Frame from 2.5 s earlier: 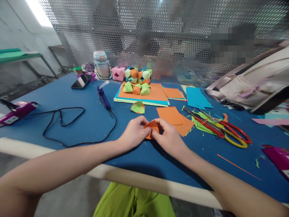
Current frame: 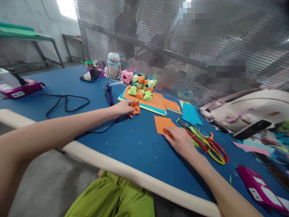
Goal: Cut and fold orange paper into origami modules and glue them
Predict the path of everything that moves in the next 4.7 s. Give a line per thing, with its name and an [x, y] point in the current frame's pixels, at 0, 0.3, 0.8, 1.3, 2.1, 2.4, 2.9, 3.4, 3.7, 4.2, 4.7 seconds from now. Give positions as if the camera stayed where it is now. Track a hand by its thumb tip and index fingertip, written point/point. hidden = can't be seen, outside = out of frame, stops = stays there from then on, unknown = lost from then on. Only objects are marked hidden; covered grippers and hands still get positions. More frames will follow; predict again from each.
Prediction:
folded orange origami module: [135, 108] [148, 113] [147, 111] stops
orange paper square: [163, 125] [163, 125] [153, 134] [150, 140] [150, 138] [151, 138] [152, 137] [148, 144] [147, 145] [141, 148] [150, 149]
left hand: [135, 112]/[139, 103] [143, 114]/[147, 103] [139, 115]/[148, 112] [145, 132]/[149, 128] [145, 126]/[148, 128] [147, 126]/[148, 127] [148, 126]/[148, 126] [143, 128]/[144, 132] [137, 130]/[140, 133] [134, 132]/[136, 133] [140, 134]/[140, 135]
right hand: [164, 133]/[163, 131] [162, 133]/[161, 134] [154, 147]/[153, 145] [156, 134]/[154, 128] [157, 128]/[157, 128] [161, 127]/[160, 131] [160, 130]/[159, 129] [156, 137]/[156, 139] [155, 141]/[148, 137] [150, 150]/[140, 143] [157, 143]/[148, 138]

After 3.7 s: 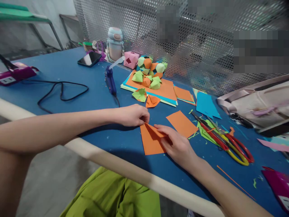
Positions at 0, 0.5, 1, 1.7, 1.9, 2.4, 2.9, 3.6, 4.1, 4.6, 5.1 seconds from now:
orange paper square: [153, 139] [146, 144] [156, 145] [152, 147] [152, 147] [151, 147] [150, 148] [150, 148] [149, 148] [147, 149] [147, 146]
left hand: [142, 122]/[145, 126] [138, 124]/[141, 126] [146, 127]/[145, 129] [143, 125]/[146, 129] [143, 125]/[146, 129] [143, 125]/[145, 130] [142, 125]/[146, 129] [142, 126]/[146, 131] stops
right hand: [163, 136]/[155, 131] [157, 146]/[145, 138] [167, 140]/[156, 133] [163, 151]/[147, 144] [163, 152]/[146, 145] [161, 154]/[147, 148] [160, 156]/[146, 150] [158, 157]/[145, 151] [157, 158]/[145, 151] [155, 159]/[143, 152] [154, 159]/[144, 153]

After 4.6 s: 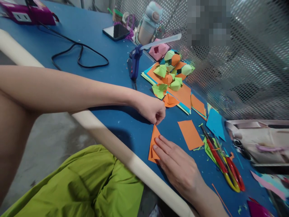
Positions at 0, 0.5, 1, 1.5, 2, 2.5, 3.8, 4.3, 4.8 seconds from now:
left hand: [153, 121]/[154, 127] [153, 121]/[154, 127] [154, 120]/[155, 127] [154, 121]/[155, 127] [154, 121]/[154, 126] [153, 121]/[155, 126] [156, 122]/[157, 128] [156, 142]/[154, 148] [152, 153]/[156, 146]
right hand: [160, 157]/[151, 147] [160, 157]/[151, 149] [159, 162]/[152, 151] [153, 156]/[152, 156] [152, 157]/[150, 156] [154, 159]/[149, 156] [155, 161]/[149, 159] [155, 164]/[149, 159] [160, 169]/[149, 160]

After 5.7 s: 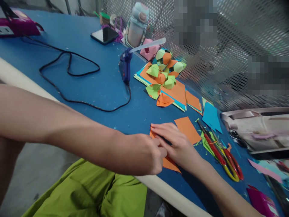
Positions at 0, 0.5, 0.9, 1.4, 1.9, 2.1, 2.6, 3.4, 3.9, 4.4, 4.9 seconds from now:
orange paper square: [168, 162] [166, 157] [162, 149] [158, 155] [174, 135] [170, 141] [170, 135] [170, 131] [165, 133] [160, 135] [158, 137]
left hand: [154, 158]/[147, 161] [147, 158]/[144, 164] [151, 156]/[151, 161] [150, 151]/[152, 142] [163, 139]/[164, 133] [181, 140]/[166, 136] [169, 129]/[165, 129] [158, 117]/[161, 117] [150, 116]/[153, 120] [148, 116]/[151, 120] [147, 116]/[152, 121]
right hand: [159, 136]/[150, 132] [190, 182]/[176, 175] [170, 165]/[162, 158] [175, 173]/[166, 163] [189, 146]/[181, 142] [187, 139]/[179, 133] [182, 130]/[180, 120] [179, 133]/[183, 121] [173, 137]/[173, 135] [173, 142]/[166, 135] [172, 144]/[163, 140]

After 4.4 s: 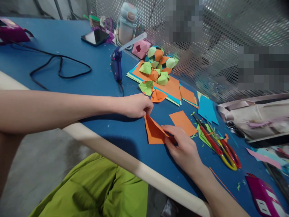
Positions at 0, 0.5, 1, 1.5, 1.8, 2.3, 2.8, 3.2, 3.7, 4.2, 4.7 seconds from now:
orange paper square: [155, 131] [153, 132] [153, 132] [153, 132] [152, 131] [152, 131] [151, 131] [151, 131] [150, 131] [150, 131] [149, 139]
left hand: [142, 113]/[146, 117] [141, 113]/[146, 118] [142, 112]/[146, 118] [141, 113]/[146, 118] [140, 111]/[144, 115] [142, 112]/[144, 116] [142, 112]/[146, 116] [142, 111]/[145, 115] [142, 112]/[145, 115] [142, 111]/[145, 115] [155, 132]/[154, 134]
right hand: [168, 136]/[161, 130] [167, 139]/[157, 135] [167, 139]/[157, 135] [166, 139]/[155, 133] [164, 140]/[155, 135] [164, 140]/[155, 135] [163, 142]/[154, 136] [162, 143]/[154, 136] [160, 143]/[153, 137] stops

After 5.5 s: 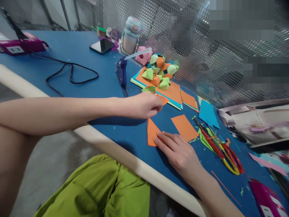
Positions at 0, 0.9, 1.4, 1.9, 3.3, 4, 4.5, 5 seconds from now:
orange paper square: [153, 133] [156, 138] [158, 139] [160, 140] [156, 138] [159, 140] [158, 143] [169, 141]
left hand: [154, 111]/[156, 115] [153, 144]/[149, 133] [153, 145]/[150, 132] [152, 146]/[150, 132] [150, 145]/[145, 133] [151, 127]/[148, 130] [157, 140]/[155, 129] [166, 135]/[175, 113]
right hand: [164, 146]/[154, 140] [170, 147]/[161, 142] [172, 146]/[166, 144] [181, 147]/[172, 144] [171, 148]/[160, 143] [175, 147]/[165, 147] [162, 139]/[162, 130] [173, 132]/[174, 134]

